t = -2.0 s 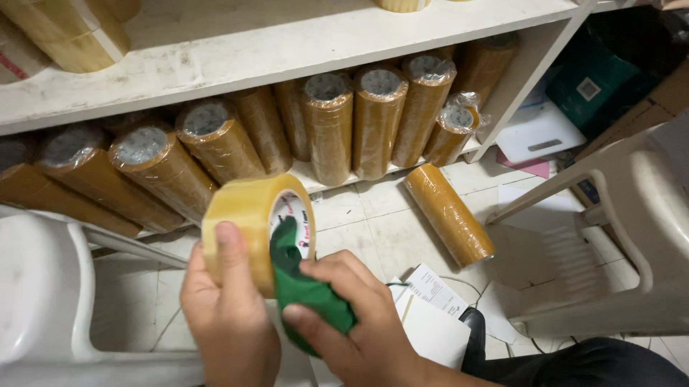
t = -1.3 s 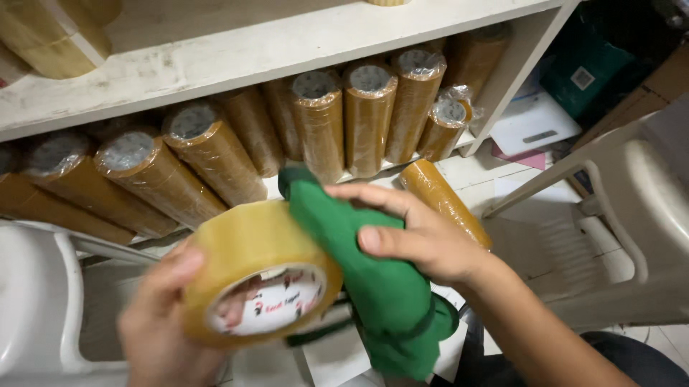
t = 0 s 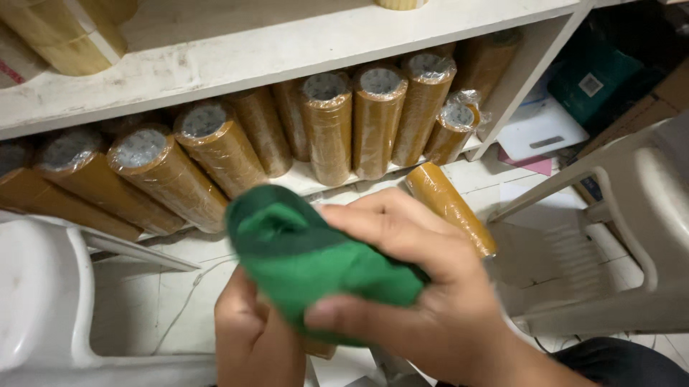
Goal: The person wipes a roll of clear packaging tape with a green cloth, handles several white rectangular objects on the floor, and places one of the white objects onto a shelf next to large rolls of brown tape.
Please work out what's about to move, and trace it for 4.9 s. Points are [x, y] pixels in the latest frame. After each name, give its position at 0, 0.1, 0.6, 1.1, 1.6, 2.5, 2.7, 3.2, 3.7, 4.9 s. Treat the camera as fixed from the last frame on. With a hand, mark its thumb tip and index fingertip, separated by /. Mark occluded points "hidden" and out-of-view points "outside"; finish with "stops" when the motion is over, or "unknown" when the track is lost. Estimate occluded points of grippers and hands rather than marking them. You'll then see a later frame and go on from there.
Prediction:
clear packaging tape roll: [312, 342] [290, 308] [289, 281] [288, 229] [243, 264] [293, 278] [272, 279] [299, 253] [295, 256] [328, 311]
green cloth: [318, 263] [336, 249] hidden [287, 298] [358, 297] [345, 315] [345, 328] [391, 350] [352, 369] [342, 302]
left hand: [301, 281]/[304, 269] [301, 284]/[307, 286] [277, 281]/[289, 269] [279, 277]/[273, 274] [207, 278]/[234, 215] [302, 298]/[296, 295] [278, 301]/[273, 291] [338, 330]/[319, 279] [328, 343]/[319, 289] [303, 238]/[299, 219]
right hand: [317, 326]/[323, 220] [328, 279]/[329, 200] [358, 227]/[364, 149] [279, 346]/[273, 287] [325, 247]/[315, 236] [345, 220]/[343, 217] [318, 256]/[313, 251] [354, 279]/[333, 266] [334, 277]/[326, 264] [338, 314]/[346, 281]

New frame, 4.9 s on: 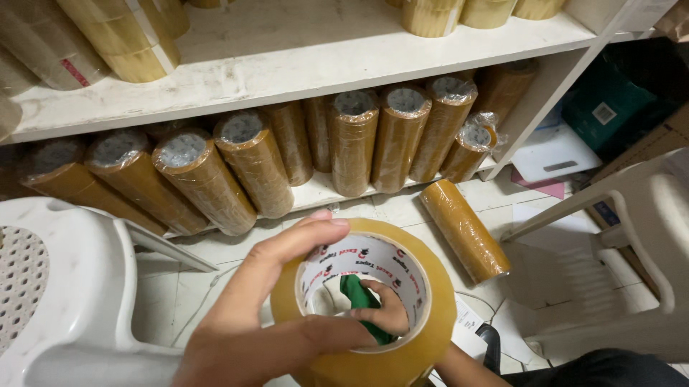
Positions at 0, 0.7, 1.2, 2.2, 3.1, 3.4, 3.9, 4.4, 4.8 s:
clear packaging tape roll: [363, 304] [377, 306] [414, 269] [430, 115] outside outside outside stops
green cloth: [363, 304] [368, 332] stops
left hand: [347, 232]/[335, 218] [362, 369]/[362, 249] [389, 321]/[383, 218] [394, 119]/[405, 120] outside outside outside outside outside
right hand: [354, 318]/[362, 287] [372, 260]/[354, 248] [563, 350]/[470, 172] [479, 106]/[461, 86] outside outside outside outside outside

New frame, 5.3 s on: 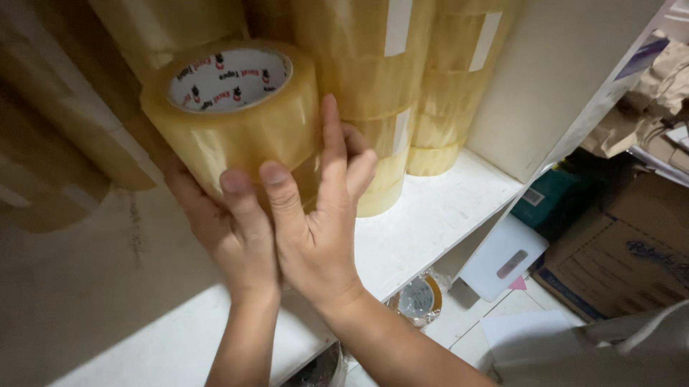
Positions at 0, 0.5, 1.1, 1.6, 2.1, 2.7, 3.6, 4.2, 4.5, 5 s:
left hand: [229, 180]/[185, 144] [245, 178]/[198, 155] outside unknown
right hand: [272, 175]/[336, 107] [281, 181]/[338, 115] [425, 308]/[432, 269] outside outside outside outside outside outside outside

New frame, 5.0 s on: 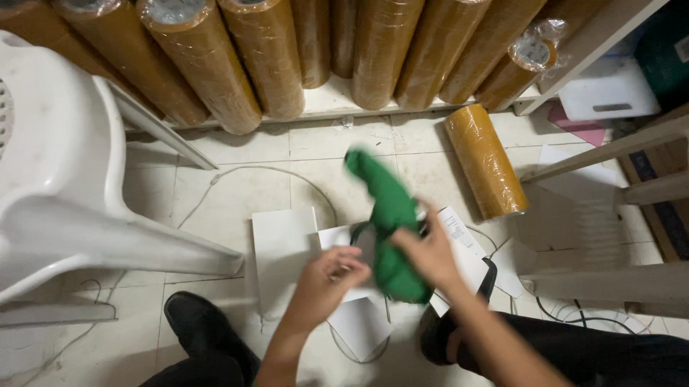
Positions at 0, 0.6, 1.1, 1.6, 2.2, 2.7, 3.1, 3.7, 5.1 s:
green cloth: [392, 228] [464, 217] [480, 203] [496, 199] [471, 214] stops
left hand: [368, 276]/[365, 262] [313, 288]/[306, 285] [335, 293]/[326, 291] [341, 283]/[330, 286] [326, 292]/[311, 295] [292, 302]/[283, 305] [282, 303]/[265, 308] [285, 299]/[263, 316] [277, 303]/[282, 313]
right hand: [395, 242]/[414, 203] [469, 240]/[482, 198] [485, 225]/[502, 192] [504, 218]/[520, 192] [493, 197]/[482, 181] [423, 204]/[425, 195] [364, 279]/[351, 273] [341, 320]/[345, 317] [310, 304]/[322, 312]

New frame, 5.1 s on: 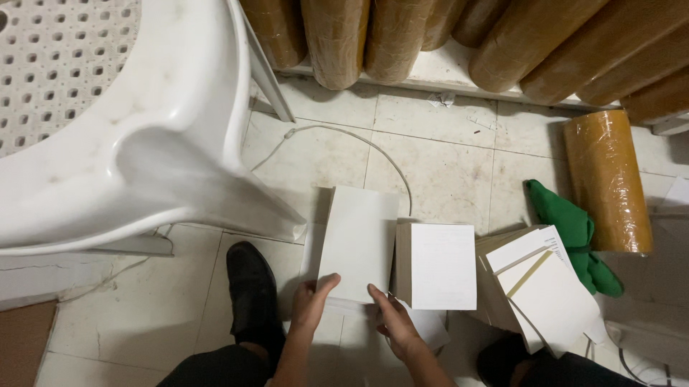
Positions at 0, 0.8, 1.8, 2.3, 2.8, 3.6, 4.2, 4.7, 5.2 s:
stack of white pads: [358, 245] [359, 248] [360, 245] [357, 247] [346, 246] [368, 269] [371, 277] [381, 278] [381, 278]
single white pad: hidden hidden hidden hidden hidden hidden [341, 248] [324, 247] [327, 273]
left hand: [339, 282]/[338, 293] [340, 285]/[330, 288] [349, 288]/[319, 277] [360, 299]/[320, 271] [361, 307]/[316, 279] [338, 288]/[334, 279] [333, 283]/[337, 281] [305, 270]/[312, 269] [297, 271]/[308, 288]
right hand: [373, 292]/[376, 300] [376, 293]/[380, 306] [373, 301]/[359, 307] [371, 296]/[374, 301] [372, 285]/[358, 284] [392, 287]/[374, 295] [375, 302]/[376, 299] [378, 318]/[383, 305] [360, 288]/[340, 286]

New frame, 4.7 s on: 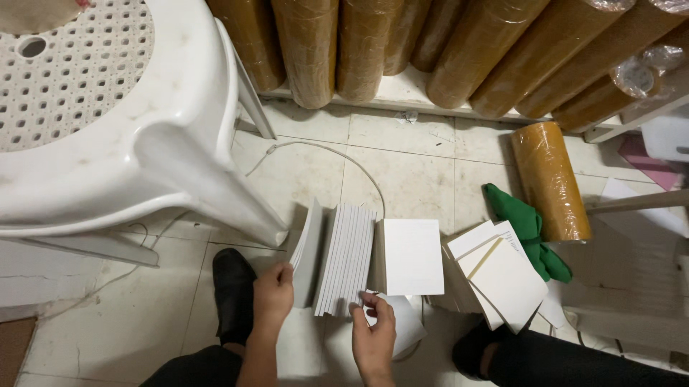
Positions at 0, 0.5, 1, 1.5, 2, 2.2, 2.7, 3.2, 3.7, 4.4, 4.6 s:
single white pad: [305, 253] [306, 266] [334, 258] [377, 279] [413, 270] [408, 219] [457, 47] outside outside outside outside
left hand: [288, 274]/[294, 274] [279, 262]/[290, 276] [310, 259]/[310, 232] [347, 260]/[341, 217] [372, 246]/[369, 195] [373, 198]/[363, 164] outside outside outside outside outside
right hand: [357, 313]/[361, 302] [338, 280]/[320, 282] [370, 268]/[385, 249] [417, 297]/[418, 244] [461, 303]/[495, 244] [458, 263]/[477, 219] [506, 114]/[502, 75] [559, 12]/outside outside outside outside

